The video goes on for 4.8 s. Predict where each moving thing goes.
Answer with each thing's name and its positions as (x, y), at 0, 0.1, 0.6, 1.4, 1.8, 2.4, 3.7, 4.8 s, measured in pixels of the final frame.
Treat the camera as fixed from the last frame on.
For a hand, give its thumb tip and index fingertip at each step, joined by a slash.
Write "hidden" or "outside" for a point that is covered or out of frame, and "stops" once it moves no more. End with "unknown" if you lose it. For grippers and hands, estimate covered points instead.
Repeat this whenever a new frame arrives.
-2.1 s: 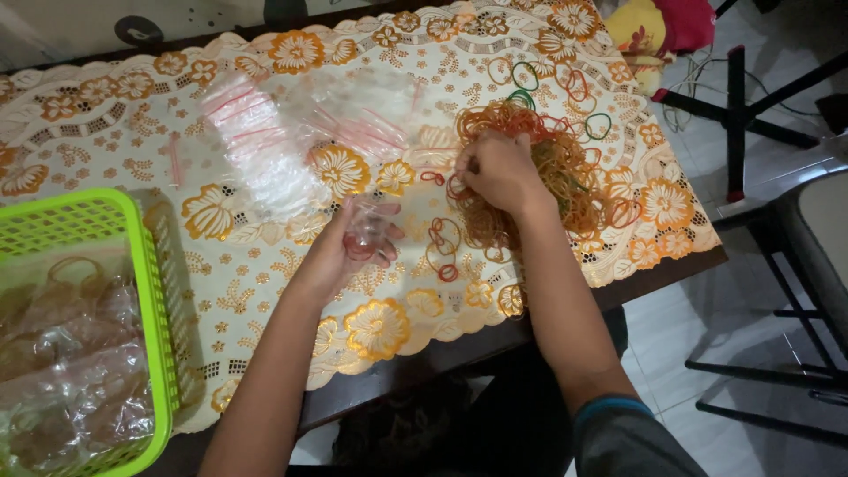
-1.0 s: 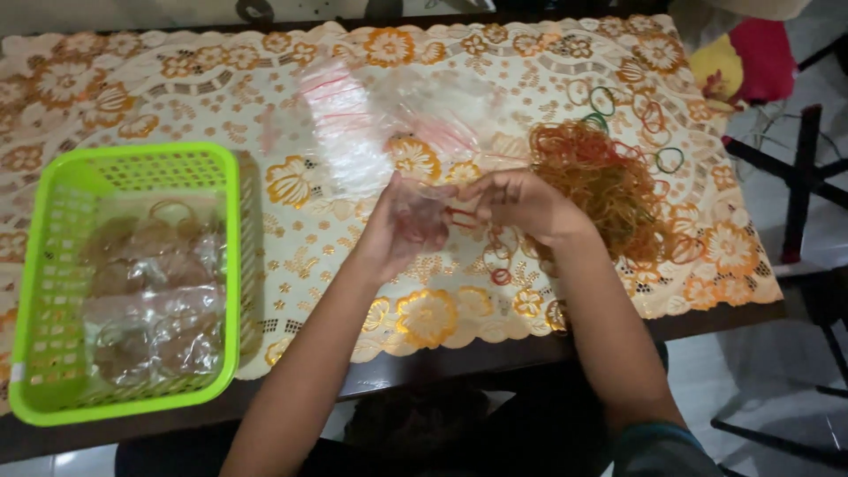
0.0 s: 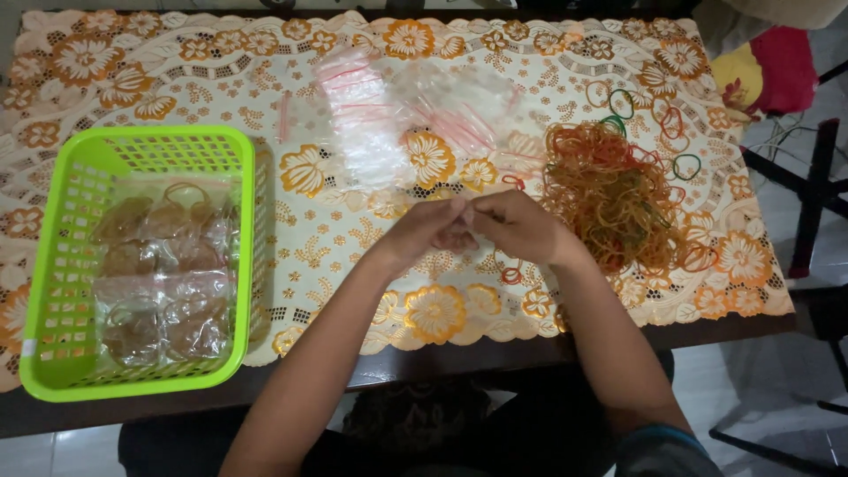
small zip bag with red rubber bands: (454, 231) (456, 231) (460, 233) (452, 232) (455, 222) (453, 223) (436, 210) (432, 207)
left hand: (458, 200)/(479, 220) (462, 201)/(483, 220) (470, 205)/(484, 224) (458, 198)/(477, 207) (453, 184)/(476, 210) (453, 186)/(478, 209) (418, 165)/(467, 176) (408, 162)/(466, 177)
right hand: (459, 216)/(456, 235) (478, 214)/(460, 223) (478, 236)/(461, 226) (528, 184)/(511, 170) (555, 200)/(555, 195) (551, 184)/(544, 183) (473, 188)/(471, 179) (461, 192)/(464, 179)

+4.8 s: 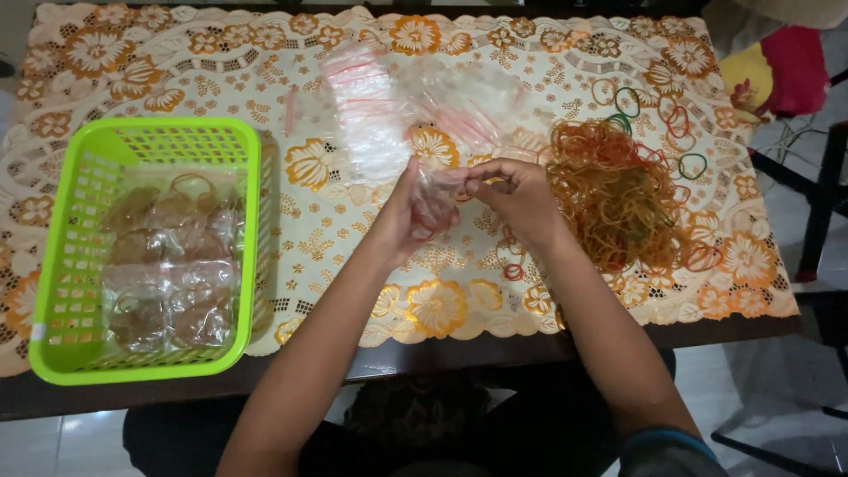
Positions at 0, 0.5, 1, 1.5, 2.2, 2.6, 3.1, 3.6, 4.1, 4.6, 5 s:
small zip bag with red rubber bands: (435, 201) (433, 203) (429, 202) (441, 214) (459, 222) (463, 223) (465, 227) (458, 219) stops
red rubber band: (464, 189) (464, 193) (469, 204) (480, 205) hidden hidden hidden hidden hidden hidden hidden
left hand: (412, 155)/(469, 172) (407, 154)/(470, 173) (400, 156)/(461, 169) (430, 165)/(478, 194) (474, 201)/(485, 218) (470, 201)/(486, 210) (467, 207)/(477, 224) (460, 185)/(477, 216) (471, 182)/(493, 206) (467, 185)/(492, 206) (463, 185)/(488, 206)
right hand: (464, 187)/(467, 173) (473, 189)/(473, 178) (488, 199)/(470, 190) (492, 215)/(486, 217) (472, 222)/(464, 221) (484, 220)/(464, 230) (476, 243)/(449, 234) (573, 182)/(566, 173) (595, 193)/(591, 175) (604, 165)/(602, 155) (607, 151)/(599, 139)

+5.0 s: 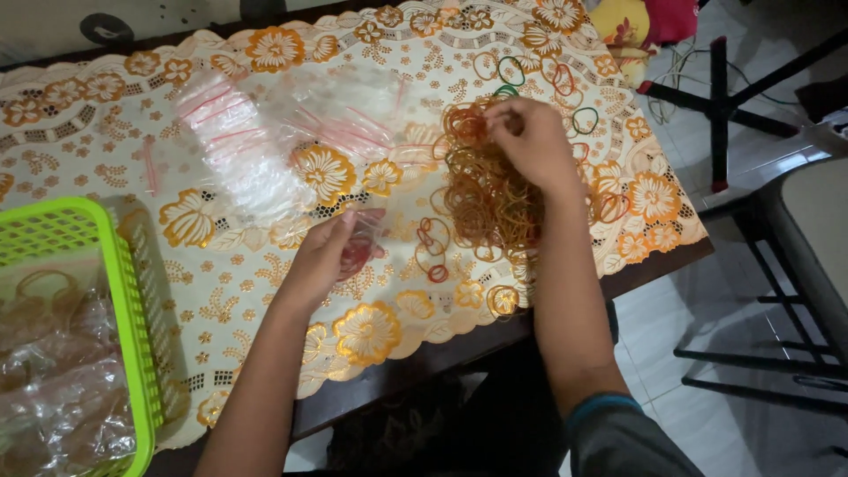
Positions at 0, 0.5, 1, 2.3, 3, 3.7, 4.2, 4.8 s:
small zip bag with red rubber bands: (359, 244) (365, 240) (363, 239) (328, 232) (352, 239) (357, 240) (356, 241) (357, 248)
red rubber band: hidden (470, 132) (470, 127) (372, 219) (378, 194) hidden hidden hidden
left hand: (348, 207)/(385, 220) (355, 207)/(389, 218) (353, 201)/(389, 217) (289, 195)/(356, 195) (344, 206)/(379, 212) (350, 211)/(380, 223) (349, 216)/(379, 220) (350, 207)/(382, 225)
right hand: (492, 131)/(483, 121) (482, 141)/(474, 131) (481, 140)/(480, 133) (390, 202)/(367, 191) (375, 209)/(378, 209) (392, 213)/(362, 212) (418, 179)/(396, 166) (482, 130)/(474, 127)

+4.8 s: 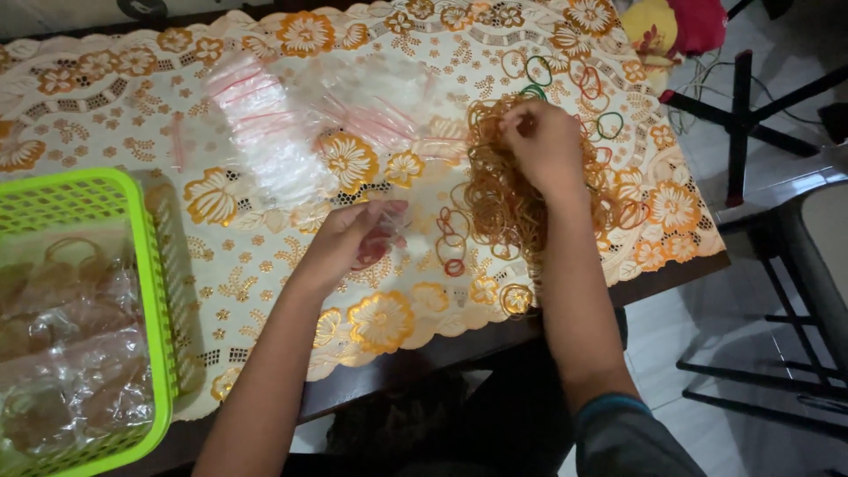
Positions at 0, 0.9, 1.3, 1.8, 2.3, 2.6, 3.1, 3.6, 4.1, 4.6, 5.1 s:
small zip bag with red rubber bands: (380, 236) (379, 234) (373, 222) (361, 219) (358, 221) (378, 231) (389, 229) (392, 232) (383, 236) (370, 226) (372, 230)
red rubber band: (448, 220) (434, 214) (404, 214) (391, 196) (394, 232) (414, 235) hidden hidden hidden hidden hidden
left hand: (378, 195)/(406, 215) (376, 193)/(406, 210) (352, 182)/(400, 193) (333, 182)/(386, 182) (328, 183)/(383, 184) (366, 191)/(404, 205) (398, 210)/(416, 205) (381, 212)/(402, 235) (386, 202)/(398, 212) (378, 201)/(380, 190) (378, 202)/(380, 193)
right hand: (510, 127)/(502, 123) (444, 228)/(448, 222) (408, 212)/(401, 200) (397, 192)/(393, 174) (401, 231)/(386, 228) (425, 245)/(421, 248) (399, 229)/(386, 244) (417, 230)/(387, 214) (397, 219)/(386, 207) (393, 205)/(389, 195) (391, 212)/(388, 204)

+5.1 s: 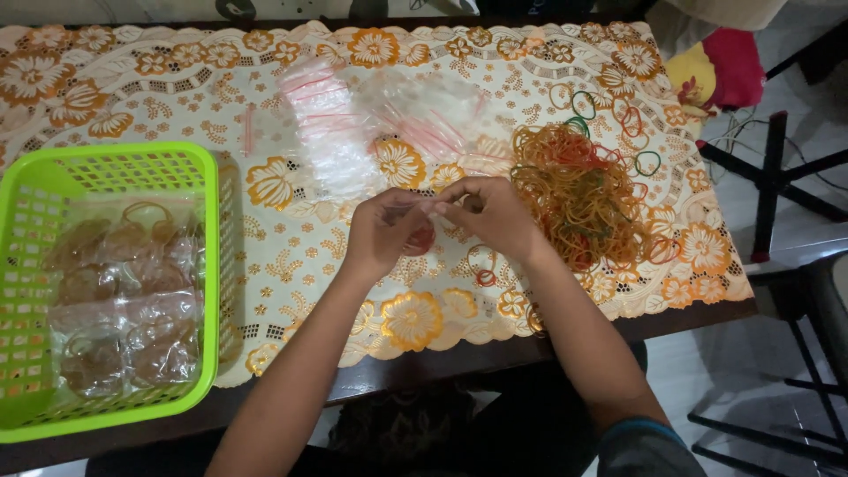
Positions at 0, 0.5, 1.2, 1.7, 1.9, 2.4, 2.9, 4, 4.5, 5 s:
small zip bag with red rubber bands: (419, 229) (419, 225) (422, 221) (425, 219) (429, 219) (421, 227) (423, 231) (423, 225) (426, 218) (113, 380)
left hand: (428, 205)/(430, 196) (428, 214)/(430, 204) (417, 211)/(416, 201) (412, 205)/(411, 200) (423, 206)/(421, 200) (407, 189)/(415, 194) (415, 196)/(418, 212) (405, 185)/(407, 194) (415, 204)/(404, 194) (143, 353)/(109, 313)
right hand: (440, 215)/(437, 207) (437, 213)/(434, 207) (446, 201)/(440, 197) (452, 202)/(445, 196) (449, 200)/(443, 197) (424, 197)/(415, 207) (437, 195)/(421, 217) (433, 185)/(431, 187) (439, 175)/(441, 173) (235, 279)/(229, 265)

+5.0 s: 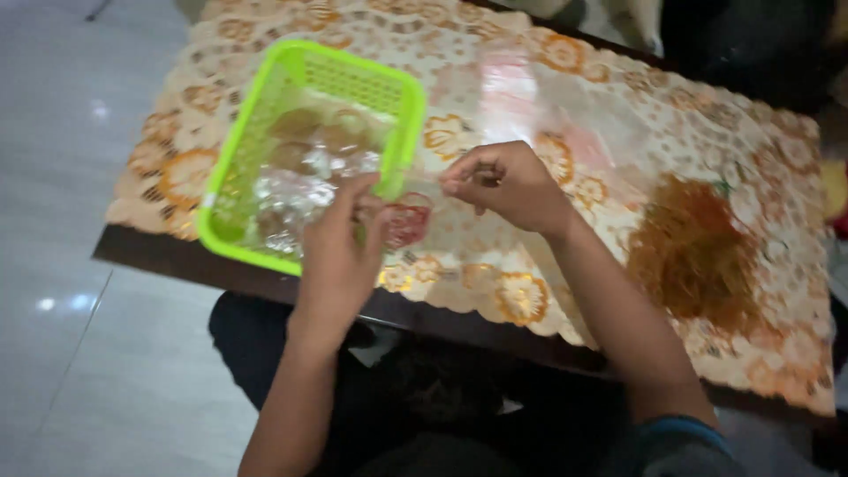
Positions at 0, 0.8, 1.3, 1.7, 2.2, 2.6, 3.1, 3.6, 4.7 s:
small zip bag with red rubber bands: (407, 212) (250, 170) (303, 159) (337, 154) stops
empty clear zip bag: hidden hidden hidden hidden (504, 163) (530, 150) (533, 155) (527, 157) (540, 163)
left hand: (383, 215)/(379, 177) (294, 206)/(281, 181) (340, 201)/(324, 167) (519, 195)/(525, 180) (497, 128)/(497, 122) (524, 144)/(531, 136) (511, 150)/(515, 147) (500, 129)/(498, 127) (526, 145)/(506, 115)
right hand: (447, 191)/(446, 179) (291, 182)/(279, 151) (356, 167)/(335, 125) (519, 167)/(522, 139) (505, 186)/(507, 183) (538, 162)/(542, 156) (560, 159)/(561, 155) (556, 176)/(548, 168) (555, 164)/(556, 159)

